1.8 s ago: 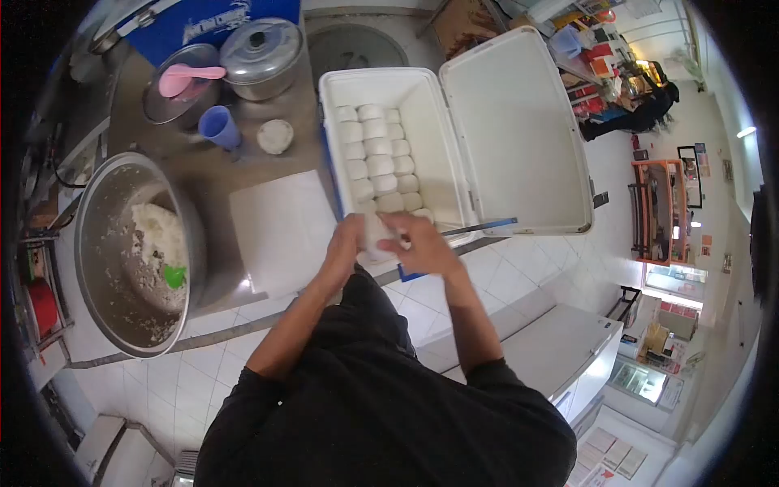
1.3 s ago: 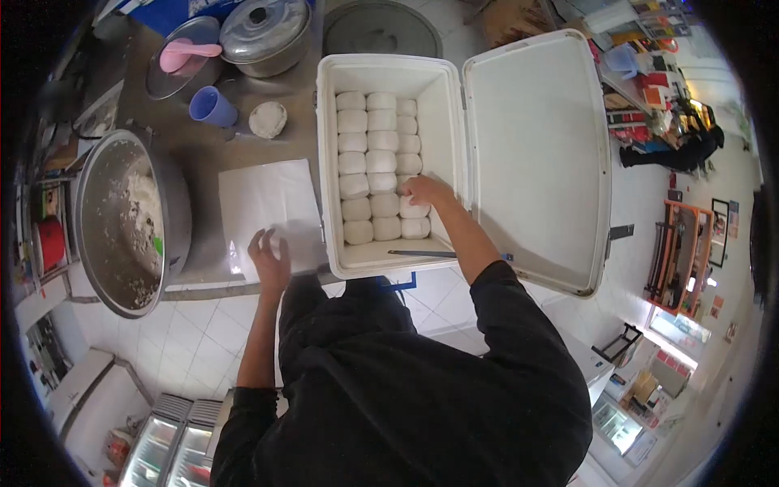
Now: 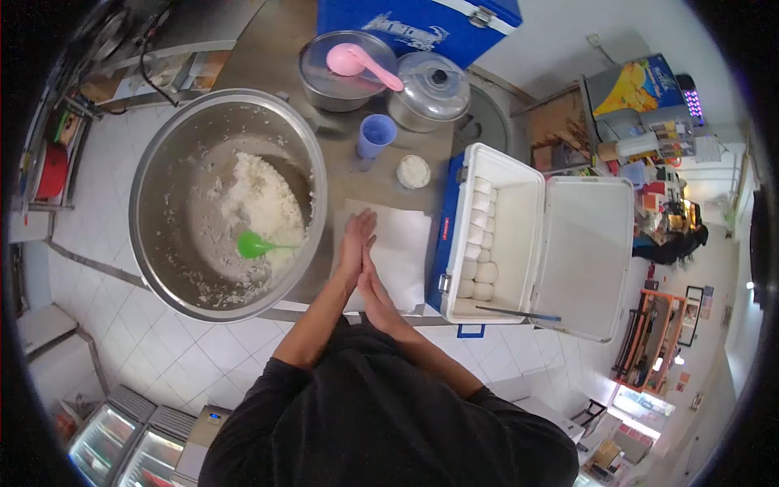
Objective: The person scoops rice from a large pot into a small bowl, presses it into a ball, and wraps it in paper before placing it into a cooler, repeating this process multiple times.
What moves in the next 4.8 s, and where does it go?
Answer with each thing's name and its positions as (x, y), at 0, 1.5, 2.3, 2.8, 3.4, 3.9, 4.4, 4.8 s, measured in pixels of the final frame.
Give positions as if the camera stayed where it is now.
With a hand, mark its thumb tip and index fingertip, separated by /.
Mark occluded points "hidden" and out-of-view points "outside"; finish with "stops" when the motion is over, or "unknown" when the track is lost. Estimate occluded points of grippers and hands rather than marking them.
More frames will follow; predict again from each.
small white bowl: (413, 172) (393, 244) (387, 281) (258, 348) (141, 315) (122, 213) (129, 215) (129, 213)
green rice paddle: (256, 246) (256, 246) (256, 246) (251, 249) (261, 242) (243, 202) (263, 180) (252, 218)
molded rice ball: (413, 170) (389, 242) (387, 253) stops
left hand: (352, 214)/(369, 209) (356, 247)/(380, 249) (395, 286)/(378, 269) (235, 344)/(253, 335) (123, 316)/(133, 303) (126, 209)/(126, 203) (132, 210)/(132, 203) (131, 209)/(133, 202)
right hand: (362, 274)/(364, 242) (378, 260)/(422, 227) (435, 356)/(449, 339) (268, 287)/(266, 282) (243, 261)/(246, 256) (228, 227)/(230, 223) (228, 200)/(239, 188) (220, 245)/(232, 228)

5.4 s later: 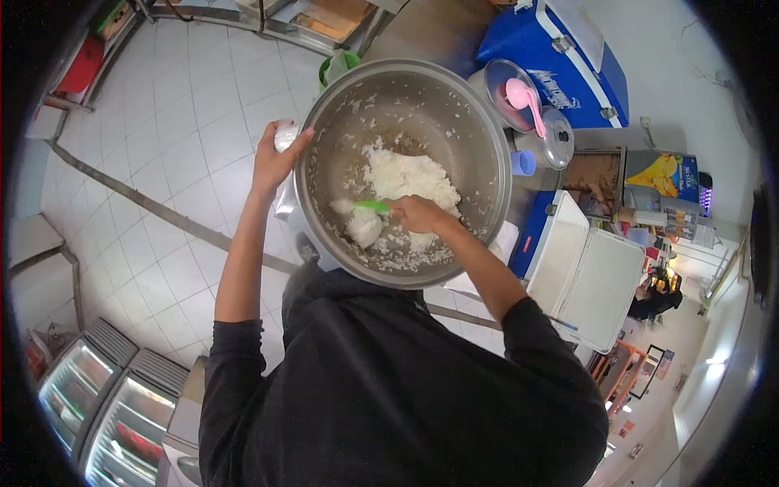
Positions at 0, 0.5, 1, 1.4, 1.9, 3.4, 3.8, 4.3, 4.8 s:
small white bowl: (286, 136) (287, 170) (377, 185) (375, 185) (349, 165) (367, 185) (370, 186) (362, 194) (362, 187)
green rice paddle: (372, 207) (391, 236) (385, 171) (388, 182) (424, 184) (388, 177) (385, 169) (398, 163) (417, 201)
left hand: (309, 131)/(293, 126) (258, 154)/(277, 137) (366, 170)/(381, 165) (372, 165)/(389, 169) (341, 153)/(364, 148) (366, 167)/(388, 166) (369, 168)/(389, 166) (350, 175)/(379, 185) (352, 178)/(385, 181)
right hand: (399, 218)/(387, 209) (405, 235)/(401, 240) (403, 214)/(402, 185) (424, 212)/(416, 196) (451, 214)/(466, 187) (431, 212)/(419, 202) (430, 206)/(417, 197) (451, 212)/(448, 190) (444, 218)/(457, 178)

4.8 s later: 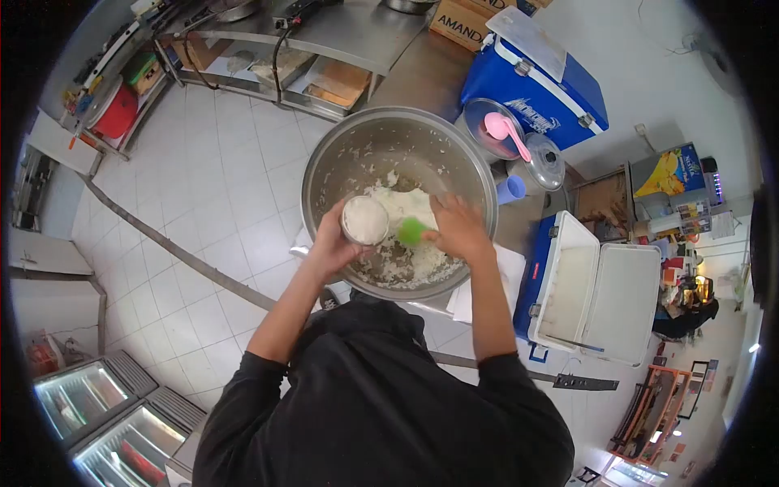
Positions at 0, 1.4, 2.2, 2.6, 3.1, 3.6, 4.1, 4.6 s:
small white bowl: (364, 222) (522, 229) stops
green rice paddle: (413, 230) (413, 260) stops
white wrapping paper sheet: (504, 285) (504, 285) (497, 281) (507, 277) (504, 271) (502, 265) (502, 275) (506, 280)
molded rice ball: (364, 219) (522, 229) stops
left hand: (344, 199)/(372, 202) (477, 313)/(480, 296) (492, 316)/(483, 299) (490, 286)/(492, 282) (496, 285)/(501, 275) (499, 294)/(503, 282) (493, 294)/(498, 286) (504, 295)/(514, 288)
right hand: (423, 226)/(430, 190) (525, 282)/(535, 272) (503, 308)/(502, 306) (514, 307)/(516, 299) (518, 269)/(519, 265) (514, 269)/(517, 265) (512, 293)/(510, 285) (505, 302)/(507, 296)

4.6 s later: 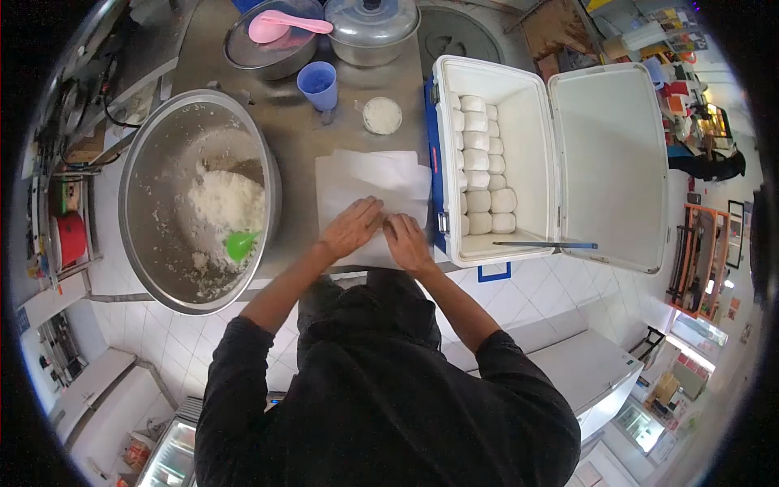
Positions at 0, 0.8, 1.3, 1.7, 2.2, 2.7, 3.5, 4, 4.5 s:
molded rice ball: hidden (381, 203) (378, 204) (358, 205) (369, 239) (505, 197) (496, 181) (502, 177) (502, 177)
white wrapping paper sheet: (375, 201) (381, 203) (379, 204) (358, 205) (369, 239) (506, 197) (496, 181) (502, 177) (502, 177)
left hand: (372, 227)/(382, 212) (352, 203)/(349, 178) (359, 217)/(359, 201) (359, 235)/(352, 209) (346, 229)/(373, 227) (484, 188)/(476, 186) (352, 232)/(348, 226) (373, 240)/(366, 213) (367, 214)/(351, 195)
right hand: (386, 231)/(388, 221) (404, 200)/(408, 199) (389, 221)/(393, 195) (349, 218)/(368, 193) (366, 255)/(381, 224) (513, 208)/(515, 184) (502, 178)/(499, 170) (368, 142)/(414, 120) (359, 132)/(408, 97)

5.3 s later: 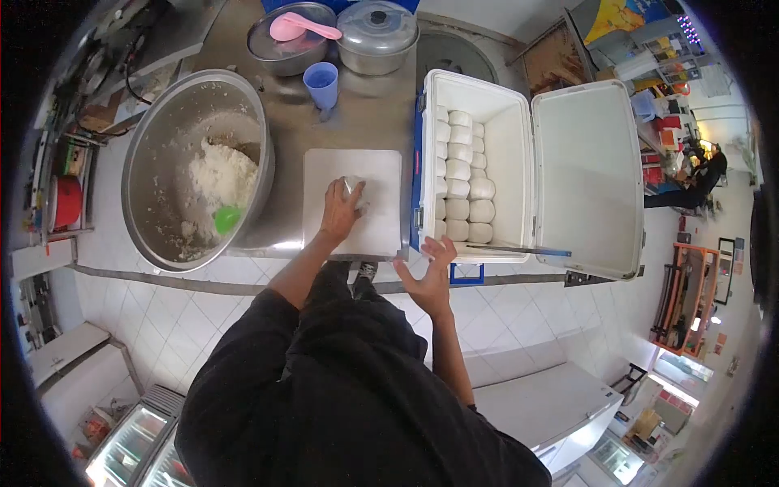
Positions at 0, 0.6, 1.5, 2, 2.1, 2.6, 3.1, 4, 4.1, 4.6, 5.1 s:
small white bowl: (352, 190) (281, 280) (164, 299) (117, 251) (121, 231) (131, 216) (130, 215) (110, 229) (100, 233) (154, 191) (162, 187)
green rice paddle: (228, 218) (228, 218) (220, 222) (192, 210) (182, 168) (182, 182) (194, 214) (201, 227) (191, 217) (118, 189) (152, 182)
molded rice ball: (361, 160) (352, 193) stops
left hand: (362, 207)/(363, 181) (260, 276)/(277, 269) (148, 304)/(154, 293) (104, 248)/(112, 244) (115, 226)/(114, 225) (127, 210)/(125, 208) (125, 210)/(123, 208) (99, 224)/(103, 221) (82, 237)/(92, 226) (135, 188)/(142, 175) (144, 187)/(153, 175)
right hand: (398, 263)/(444, 236) (378, 258)/(389, 248) (228, 213)/(232, 213) (197, 204)/(200, 200) (188, 166)/(191, 162) (187, 184)/(192, 179) (198, 212)/(202, 204) (200, 222)/(202, 226) (193, 208)/(193, 212) (119, 184)/(124, 179) (158, 208)/(154, 193)

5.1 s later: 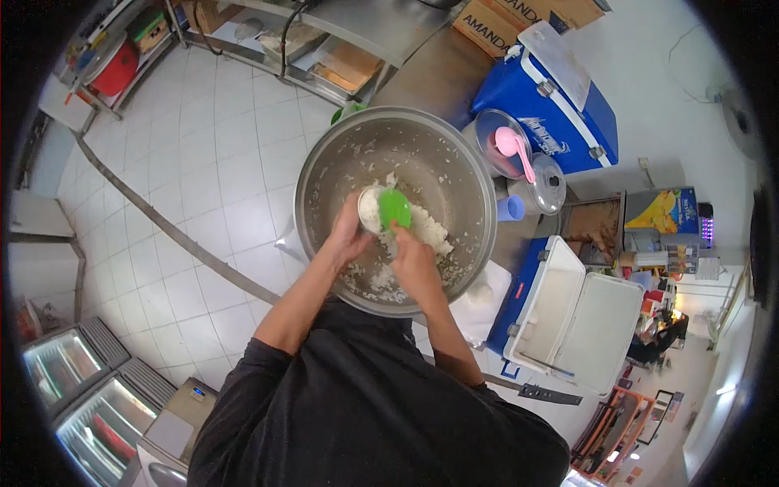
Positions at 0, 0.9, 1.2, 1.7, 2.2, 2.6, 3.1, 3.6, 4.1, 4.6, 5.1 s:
small white bowl: (375, 209) (325, 188) (308, 199) (330, 213) (351, 209) (355, 212) (360, 230) (360, 223) (362, 224) (362, 212) (374, 231)
green rice paddle: (394, 209) (387, 198) (346, 251) (401, 260) (362, 207) (374, 215) (367, 218) (381, 219) (392, 198) (400, 222) (379, 229)
left hand: (360, 194)/(383, 194) (302, 173)/(323, 166) (284, 182)/(306, 175) (308, 199)/(330, 195) (335, 193)/(351, 192) (337, 196)/(358, 193) (344, 211)/(363, 209) (342, 205)/(364, 201) (344, 204)/(363, 201) (345, 201)/(366, 194) (359, 205)/(374, 204)
right hand: (402, 247)/(394, 223) (412, 211)/(400, 197) (368, 241)/(361, 239) (428, 257)/(414, 253) (384, 242)/(387, 215) (375, 258)/(373, 229) (382, 247)/(372, 233) (386, 244)/(380, 232) (399, 222)/(391, 214) (404, 253)/(401, 239) (396, 258)/(388, 244)

